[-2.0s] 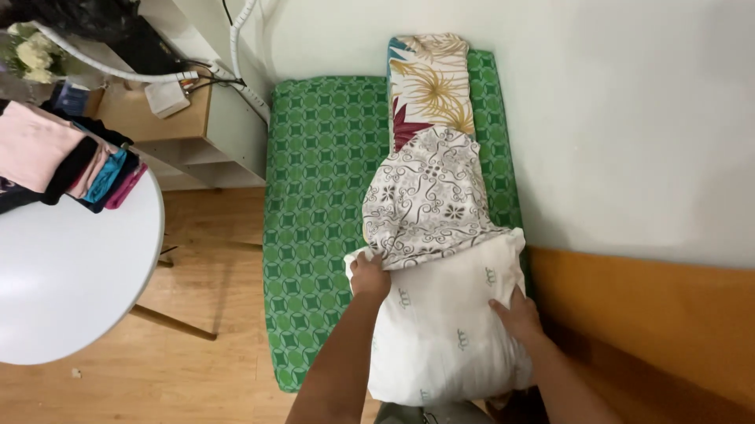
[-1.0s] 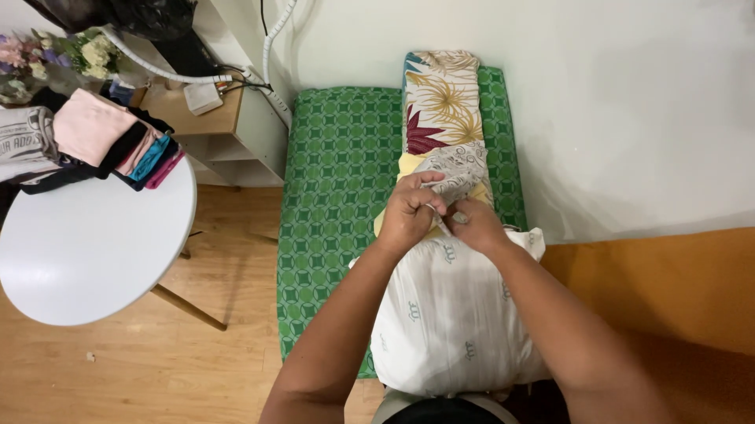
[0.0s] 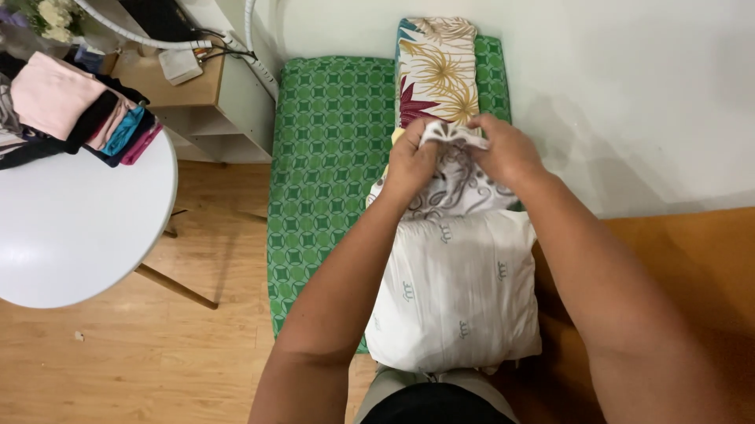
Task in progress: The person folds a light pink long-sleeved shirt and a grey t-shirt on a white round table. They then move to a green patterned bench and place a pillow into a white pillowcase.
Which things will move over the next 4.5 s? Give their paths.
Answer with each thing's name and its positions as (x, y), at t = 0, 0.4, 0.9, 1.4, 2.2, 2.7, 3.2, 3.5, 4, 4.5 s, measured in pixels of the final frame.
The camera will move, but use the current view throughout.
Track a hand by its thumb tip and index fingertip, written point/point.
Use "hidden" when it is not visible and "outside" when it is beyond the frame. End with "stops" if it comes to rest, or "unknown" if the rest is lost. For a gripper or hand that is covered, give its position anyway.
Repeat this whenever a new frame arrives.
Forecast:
white pillow with green logos: (454, 291) (454, 291) (454, 291) (454, 291) (454, 291) (454, 291) (463, 293) (455, 302) (464, 276) (441, 285)
white pillowcase with grey swirls: (452, 174) (451, 171) (444, 162) (452, 33) (427, 165) (437, 162) (438, 155) (440, 141) (444, 146) (449, 136)
left hand: (437, 137)/(444, 129) (382, 167)/(380, 157) (353, 157)/(366, 164) outside (364, 216)/(363, 213) (412, 210)/(398, 190) (467, 198)/(466, 193) (454, 159)/(454, 154) (459, 171)/(460, 167) (501, 200)/(490, 197)
right hand: (465, 154)/(472, 128) (569, 115)/(555, 109) (547, 131)/(554, 128) outside (545, 205)/(532, 202) (537, 205)/(518, 207) (523, 235)/(567, 220) (501, 268)/(501, 267) (523, 234)/(528, 226) (483, 215)/(485, 202)

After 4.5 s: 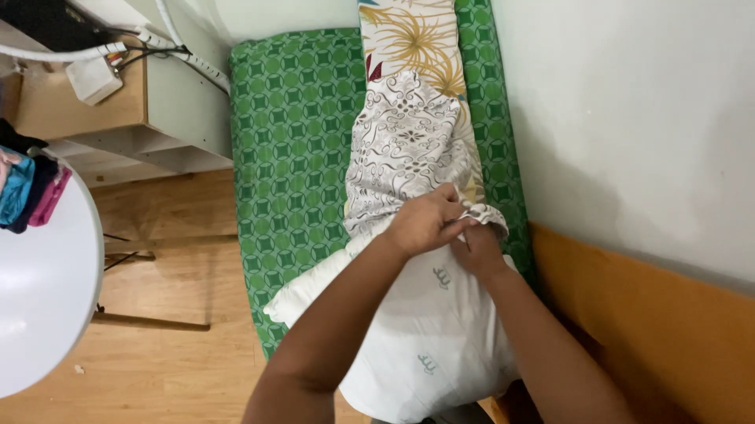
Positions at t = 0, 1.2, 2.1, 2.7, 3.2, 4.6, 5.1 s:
white pillow with green logos: (413, 326) (423, 314) (435, 294) (435, 289) (436, 298) (441, 289) (452, 287)
white pillowcase with grey swirls: (407, 153) (415, 159) (456, 153) (452, 152) (439, 172) (408, 151) (401, 179)
left hand: (473, 228)/(461, 222) (440, 163)/(435, 160) (424, 200)/(428, 179) (393, 175)/(399, 168) (355, 219)/(340, 216) (400, 204)/(390, 191) (427, 264)/(436, 248)
right hand: (460, 232)/(462, 215) (454, 236)/(466, 213) (462, 233)/(477, 211) (511, 267)/(527, 244) (473, 237)/(490, 215) (442, 225)/(457, 203) (410, 214)/(414, 212)

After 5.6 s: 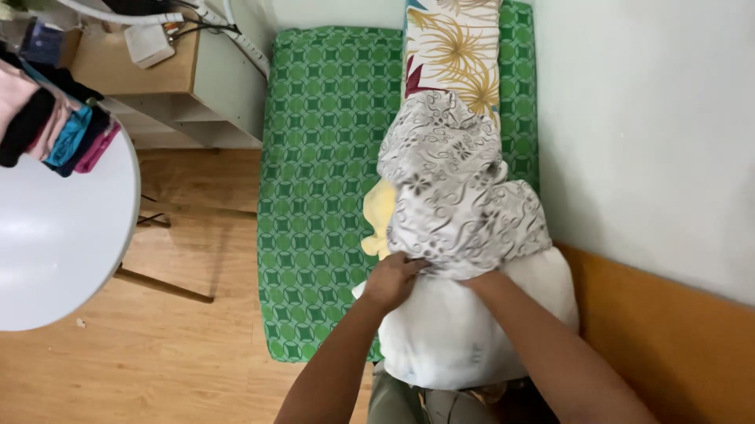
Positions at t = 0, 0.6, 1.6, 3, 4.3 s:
white pillow with green logos: (472, 289) (479, 287) (464, 226) (488, 246) (418, 206)
white pillowcase with grey swirls: (454, 194) (463, 185) (528, 154) (494, 157) (397, 63)
left hand: (413, 271)/(425, 261) (492, 266)/(482, 232) (594, 282)/(594, 273) (454, 207)/(455, 192) (490, 152)/(474, 123)
right hand: (443, 254)/(438, 244) (533, 263)/(538, 268) (507, 231)/(510, 216) (476, 196)/(487, 174) (488, 147)/(473, 151)

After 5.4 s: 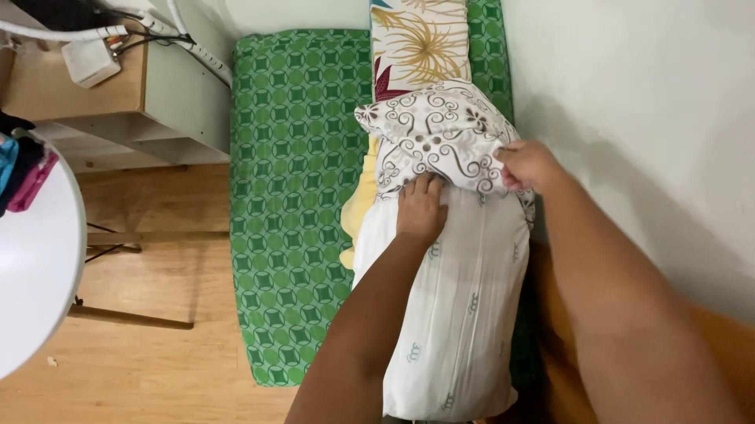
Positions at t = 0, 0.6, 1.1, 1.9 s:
white pillowcase with grey swirls: (442, 135) (457, 138) (458, 166) (473, 174)
left hand: (443, 208)/(441, 181) (441, 196)/(439, 192) (419, 215)/(423, 202) (441, 229)/(435, 219)
right hand: (496, 148)/(498, 152) (456, 216)/(458, 175) (490, 259)/(482, 242) (442, 261)/(445, 248)

